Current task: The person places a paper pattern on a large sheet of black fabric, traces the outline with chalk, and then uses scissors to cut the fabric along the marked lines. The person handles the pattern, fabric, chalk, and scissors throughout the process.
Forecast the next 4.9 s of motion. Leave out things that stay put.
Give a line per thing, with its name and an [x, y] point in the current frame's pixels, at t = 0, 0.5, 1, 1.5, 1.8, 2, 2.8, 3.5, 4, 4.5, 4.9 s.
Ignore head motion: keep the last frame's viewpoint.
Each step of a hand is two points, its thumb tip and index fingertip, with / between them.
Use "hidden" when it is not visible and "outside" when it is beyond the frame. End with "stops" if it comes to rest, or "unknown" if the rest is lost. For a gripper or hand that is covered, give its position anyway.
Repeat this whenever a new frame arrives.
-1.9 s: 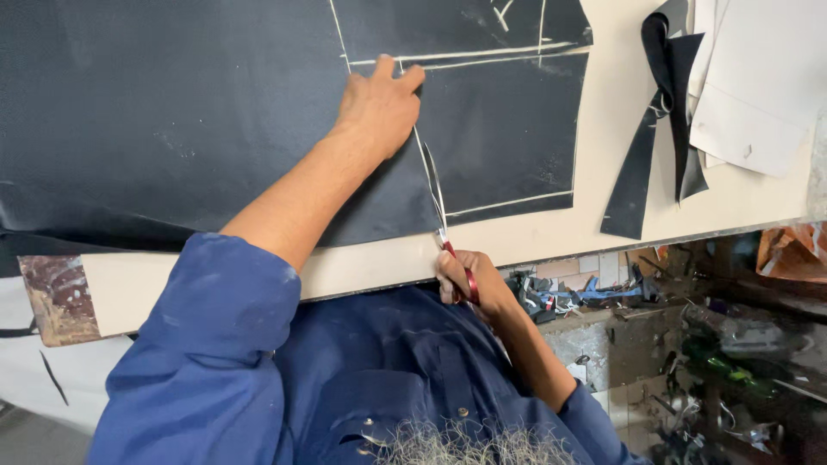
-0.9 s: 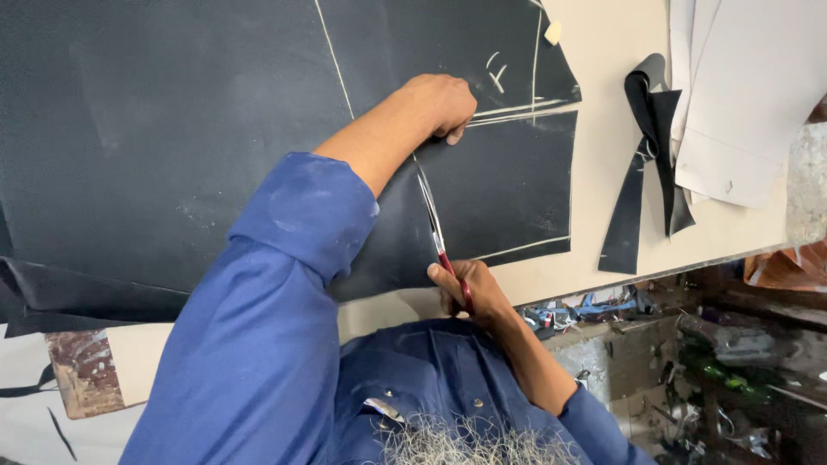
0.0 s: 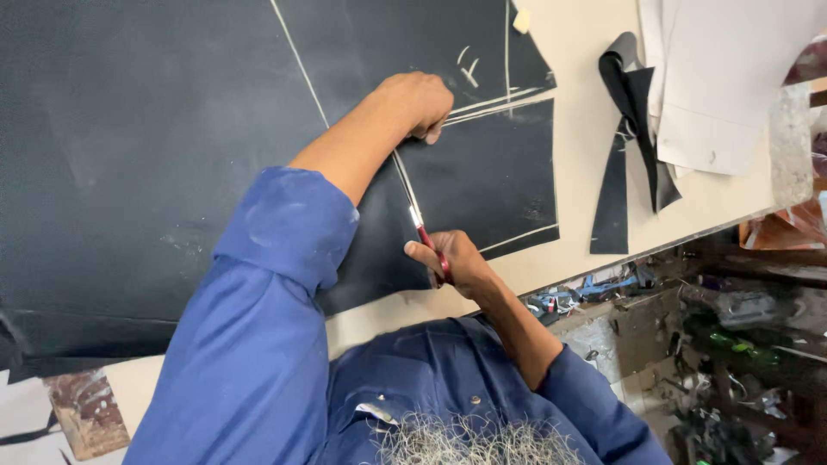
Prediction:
red-handled scissors: [417, 221] [420, 211] [468, 283] [553, 300] [566, 275] [577, 252] [559, 241] [556, 232] [554, 234] [555, 236] [543, 219]
black fabric panel with chalk outline: [488, 181] [491, 177] [496, 187] [470, 178] [459, 183] [448, 185] [413, 204] [412, 206] [412, 206] [423, 209] [420, 208]
left hand: [415, 135]/[433, 136] [422, 134]/[430, 130] [453, 161]/[434, 134] [416, 146]/[416, 120] [413, 151]/[412, 128] [400, 209]/[380, 212] [423, 259]/[398, 264] [423, 260]/[400, 266] [427, 261]/[383, 267] [453, 198]/[424, 162] [458, 198]/[430, 161]
right hand: [406, 242]/[429, 261] [412, 234]/[431, 256] [465, 321]/[488, 318] [537, 330]/[535, 340] [557, 308]/[563, 315] [571, 289]/[585, 299] [574, 265]/[586, 280] [561, 260]/[576, 265] [556, 264]/[577, 266] [551, 264]/[579, 267] [539, 247]/[559, 251]

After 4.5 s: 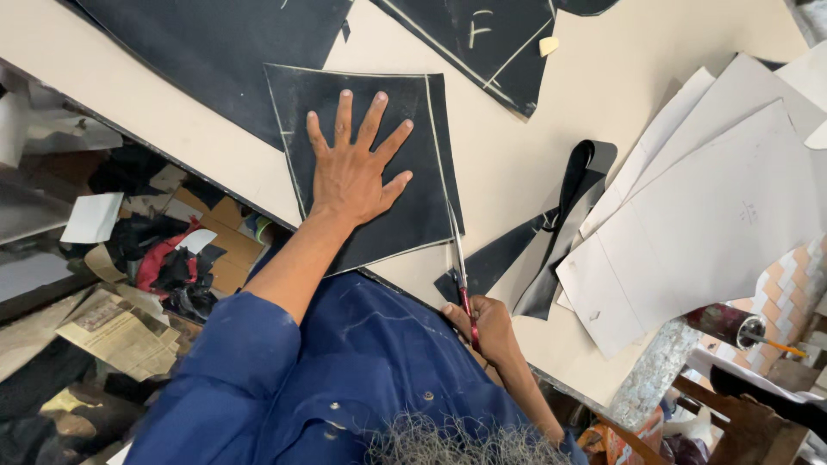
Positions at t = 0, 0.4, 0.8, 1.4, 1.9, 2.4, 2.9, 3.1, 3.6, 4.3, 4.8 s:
red-handled scissors: [461, 283] [462, 260] [456, 218] [451, 186] [457, 169] [492, 155] [491, 181] [532, 206] [579, 262] [537, 155] [537, 155]
black fabric panel with chalk outline: [372, 168] [371, 166] [367, 164] [367, 161] [376, 160] [358, 143] [353, 162] [373, 177] [373, 177] [373, 177] [428, 195]
stack of white paper patterns: [691, 220] [691, 220] [691, 220] [691, 220] [691, 220] [691, 220] [673, 223] [686, 216] [722, 198] [658, 171] [658, 171]
left hand: [407, 175]/[408, 123] [411, 179]/[413, 126] [411, 178]/[412, 125] [414, 177]/[411, 124] [426, 181]/[427, 127] [421, 170]/[419, 120] [453, 215]/[460, 173] [498, 276]/[517, 242] [486, 302]/[510, 270] [415, 251]/[425, 233] [426, 217]/[429, 199]
right hand: [442, 302]/[461, 324] [444, 278]/[456, 298] [444, 243]/[448, 263] [435, 207]/[450, 235] [434, 194]/[459, 226] [468, 201]/[485, 194] [619, 303]/[668, 324] [645, 296]/[690, 312] [683, 292]/[707, 285] [794, 244]/[793, 252] outside

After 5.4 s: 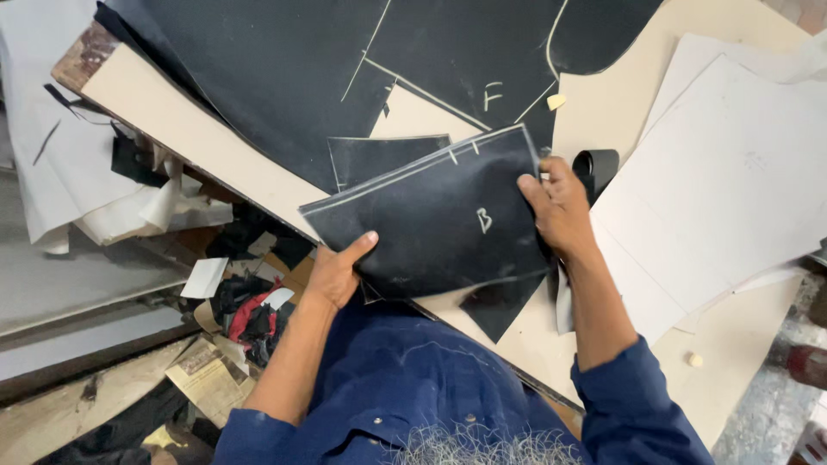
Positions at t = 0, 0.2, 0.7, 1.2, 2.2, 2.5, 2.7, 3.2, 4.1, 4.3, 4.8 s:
red-handled scissors: [505, 171] [505, 171] [505, 171] [505, 171] [505, 171] [505, 171] [505, 171] [505, 171] [532, 206] [558, 224] [517, 288]
black fabric panel marked B: [433, 220] [420, 224] [459, 201] [436, 236] [437, 225] [441, 231] [445, 231] [448, 228] [441, 237] [429, 230] [406, 228]
left hand: [374, 237]/[373, 219] [355, 229]/[361, 218] [358, 154]/[371, 142] [380, 188]/[386, 175] [380, 156]/[383, 148] [373, 188]/[384, 173] [374, 188]/[382, 176] [376, 186]/[383, 172] [428, 186]/[429, 165] [415, 178]/[413, 155] [463, 207]/[448, 198]
right hand: [526, 181]/[526, 173] [500, 196]/[498, 196] [584, 285]/[576, 267] [472, 329]/[464, 316] [468, 328]/[461, 314] [467, 327]/[462, 318] [469, 328]/[462, 319] [472, 325]/[465, 314] [523, 264]/[538, 257] [541, 271]/[551, 277] [510, 319]/[513, 335]

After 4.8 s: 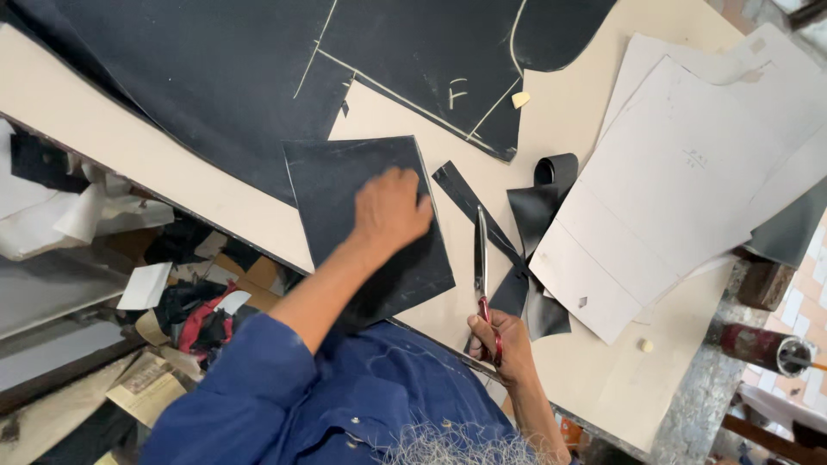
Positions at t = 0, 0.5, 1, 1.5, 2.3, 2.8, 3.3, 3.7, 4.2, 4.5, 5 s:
red-handled scissors: [482, 294] [481, 290] [466, 249] [464, 249] [455, 217] [499, 234] [563, 239] stops
black fabric panel with chalk outline: [375, 155] [375, 155] [375, 155] [375, 155] [375, 155] [375, 155] [375, 155] [375, 155] [375, 155] [375, 155] [398, 226]
black fabric panel marked B: [362, 226] [367, 216] [382, 214] [389, 213] [388, 212] [375, 217] [391, 226] [413, 206] [421, 209] [405, 221] [399, 226]
narrow black fabric strip: [468, 204] [468, 204] [468, 204] [468, 204] [468, 204] [507, 215] [544, 190] stops
left hand: [424, 199]/[408, 188] [440, 231]/[434, 227] [454, 237]/[448, 232] [456, 241]/[449, 234] [455, 242]/[447, 238] [450, 237]/[438, 222] [370, 167]/[355, 157] [360, 182]/[337, 150] [371, 196]/[377, 146] [382, 162]/[429, 131] [422, 180]/[424, 166]
right hand: [471, 316]/[474, 331] [482, 315]/[486, 333] [466, 281]/[478, 296] [464, 275]/[473, 295] [461, 239]/[463, 263] [499, 270]/[504, 274] [452, 284]/[483, 267] [461, 273]/[481, 278] [469, 268]/[483, 261] [410, 311]/[412, 293] [445, 285]/[461, 285]

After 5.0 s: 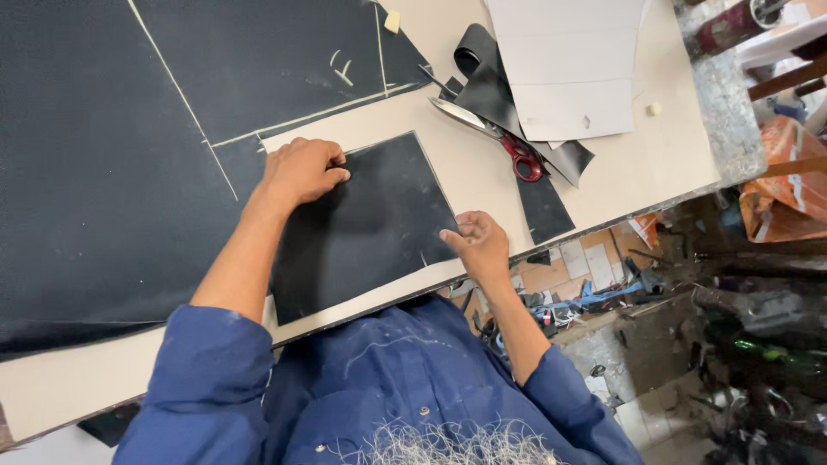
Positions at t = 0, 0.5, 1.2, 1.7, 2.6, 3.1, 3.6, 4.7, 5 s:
red-handled scissors: [495, 132] [495, 132] [495, 132] [495, 132] [495, 132] [495, 132] [495, 132] [463, 180] [419, 201]
black fabric panel with chalk outline: [368, 226] [379, 218] [364, 175] [284, 172] [457, 233] [754, 282] [757, 213] [665, 167] [665, 167]
black fabric panel marked B: [368, 226] [379, 218] [367, 173] [289, 167] [456, 232] [754, 282] [756, 213] [665, 167] [665, 167]
narrow black fabric strip: [451, 89] [451, 89] [451, 89] [451, 89] [451, 89] [451, 89] [451, 89] [451, 89] [445, 183]
left hand: [347, 176]/[340, 162] [350, 161]/[340, 157] [294, 188]/[248, 174] [269, 208]/[224, 192] unknown
right hand: [447, 233]/[460, 220] [469, 229]/[482, 225] [419, 180]/[454, 140] unknown

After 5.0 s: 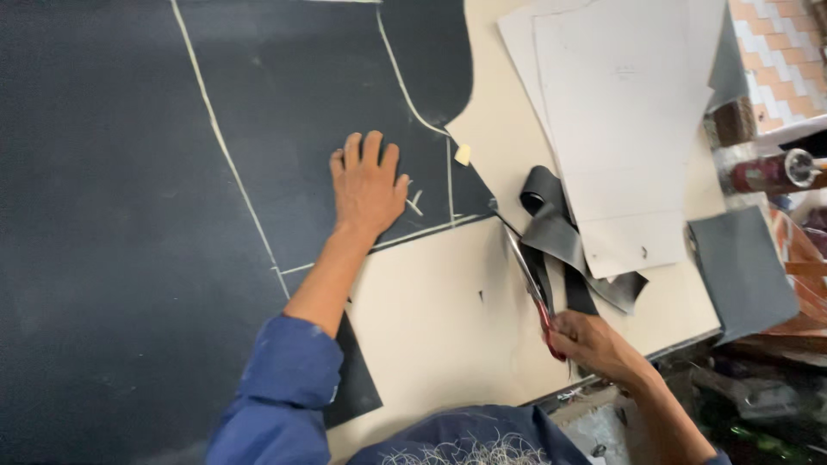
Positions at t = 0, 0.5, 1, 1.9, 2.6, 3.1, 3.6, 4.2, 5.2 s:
red-handled scissors: [538, 297] [486, 276] [447, 211] [436, 165] [440, 130] [486, 209] [611, 350] [607, 267] [651, 347]
narrow black fabric strip: [536, 269] [482, 241] [482, 241] [482, 241] [491, 210] [493, 262] [546, 399] [534, 355] hidden
triangular black fabric offcut: hidden hidden [470, 184] [470, 184] [470, 184] [498, 223] [544, 231] [544, 231] hidden
yellow tailor's chalk: [463, 154] [463, 154] [463, 154] [463, 154] [463, 154] hidden hidden hidden [534, 330]
left hand: [403, 180]/[391, 150] [410, 187]/[396, 157] [407, 194]/[393, 165] [407, 195]/[392, 168] [407, 191]/[392, 168] [400, 192]/[386, 167] [393, 193]/[382, 172] [392, 192]/[381, 176] unknown
right hand: [549, 336]/[554, 339] [525, 345]/[509, 377] [461, 293]/[464, 318] [451, 262]/[463, 291] [444, 216]/[454, 247] [459, 269]/[446, 298] [563, 405]/[552, 431] [522, 309]/[515, 333] [603, 410]/[613, 405]

